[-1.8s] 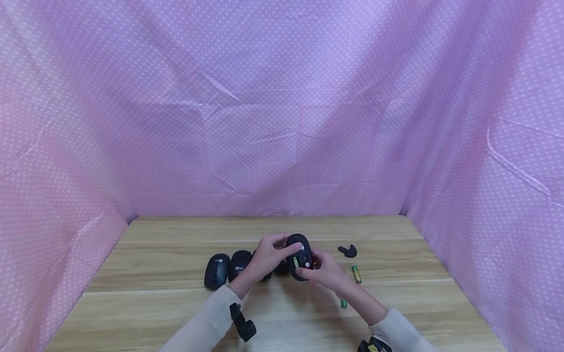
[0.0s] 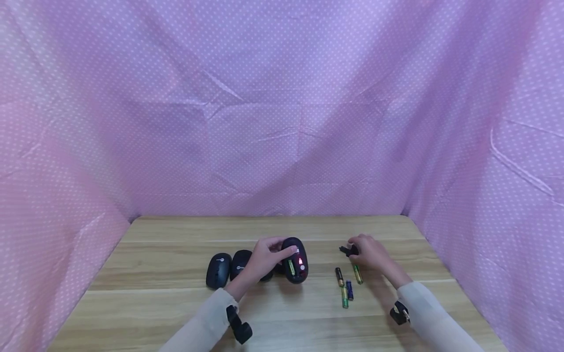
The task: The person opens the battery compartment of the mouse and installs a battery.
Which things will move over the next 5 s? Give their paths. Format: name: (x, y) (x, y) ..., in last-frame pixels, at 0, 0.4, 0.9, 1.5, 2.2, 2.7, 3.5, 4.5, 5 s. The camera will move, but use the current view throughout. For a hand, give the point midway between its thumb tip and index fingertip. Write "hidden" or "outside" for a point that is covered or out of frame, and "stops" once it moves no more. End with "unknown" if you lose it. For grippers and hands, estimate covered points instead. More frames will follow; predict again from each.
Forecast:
black battery cover: (349, 251) (349, 251) (349, 250) (348, 248) (343, 247) (319, 245) (309, 261) stops
right hand: (349, 253) (348, 255) (348, 256) (347, 253) (345, 250) (322, 249) (305, 269) (300, 263) (302, 257)

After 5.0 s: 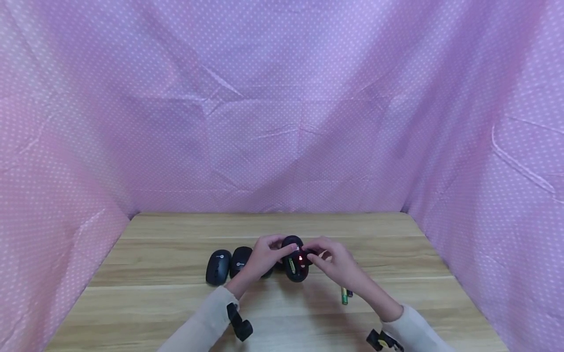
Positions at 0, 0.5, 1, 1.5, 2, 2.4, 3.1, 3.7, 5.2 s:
gray-topped wireless mouse: (295, 258) (295, 256) (296, 255) (298, 255) (297, 249) (296, 250) (295, 248) (296, 243) (299, 240)
black battery cover: (309, 256) (307, 261) (299, 265) (299, 268) hidden hidden hidden hidden hidden
left hand: (293, 245) (291, 243) (292, 241) (293, 241) (290, 237) (290, 237) (289, 236) (286, 231) (290, 231)
right hand: (303, 255) (308, 260) (303, 267) (299, 265) (297, 267) (297, 266) (297, 255) (301, 247) (312, 246)

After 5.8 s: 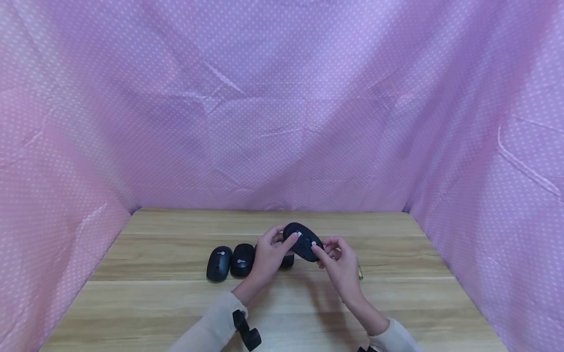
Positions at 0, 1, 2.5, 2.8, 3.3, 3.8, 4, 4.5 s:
gray-topped wireless mouse: (303, 242) (300, 251) (306, 247) (310, 247) (312, 249) (309, 246) (305, 246) (305, 250)
left hand: (293, 233) (293, 239) (294, 245) (299, 247) (301, 247) (303, 242) (303, 240) (297, 234)
right hand: (315, 248) (305, 259) (317, 255) (320, 254) (320, 257) (313, 254) (306, 257) (307, 255)

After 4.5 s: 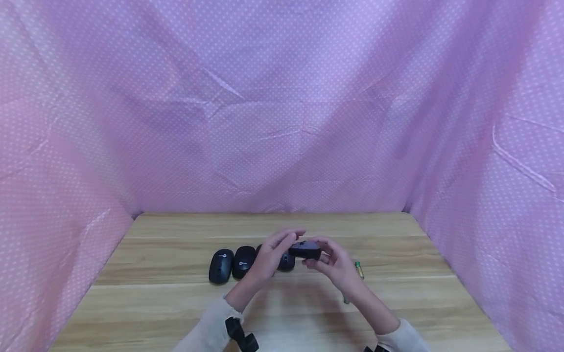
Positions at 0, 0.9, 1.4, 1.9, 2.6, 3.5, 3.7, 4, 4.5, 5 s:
gray-topped wireless mouse: (305, 249) (310, 247) (314, 243) (324, 236) (338, 236) stops
left hand: (297, 234) (301, 237) (306, 235) (316, 229) (329, 233) stops
right hand: (306, 254) (317, 237) (321, 235) (330, 228) (344, 230) (341, 234) stops

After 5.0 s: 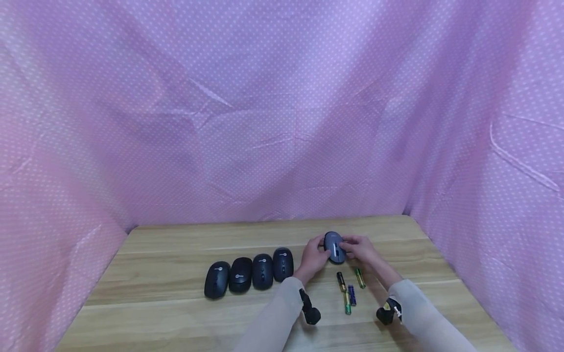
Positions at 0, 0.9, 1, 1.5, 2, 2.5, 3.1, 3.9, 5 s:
left hand: (327, 245) (326, 246) (326, 246) (321, 244) (289, 236) (275, 251) (275, 258) (280, 259) (288, 253)
right hand: (340, 244) (341, 243) (341, 243) (339, 234) (309, 244) (299, 254) (292, 260) (286, 263) (295, 256)

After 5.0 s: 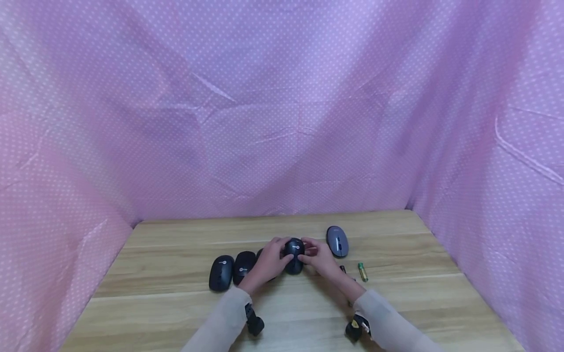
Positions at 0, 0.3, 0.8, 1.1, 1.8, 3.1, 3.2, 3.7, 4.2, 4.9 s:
black wireless mouse: (293, 255) (293, 255) (293, 256) (293, 256) (293, 256) (300, 243) (300, 243) (297, 230) stops
left hand: (291, 248) (291, 248) (289, 248) (289, 248) (291, 248) (290, 238) (293, 242) (292, 235) (291, 234) (287, 230)
right hand: (298, 251) (298, 251) (297, 250) (297, 250) (296, 250) (303, 236) (302, 238) (297, 240) (295, 240) (293, 244)

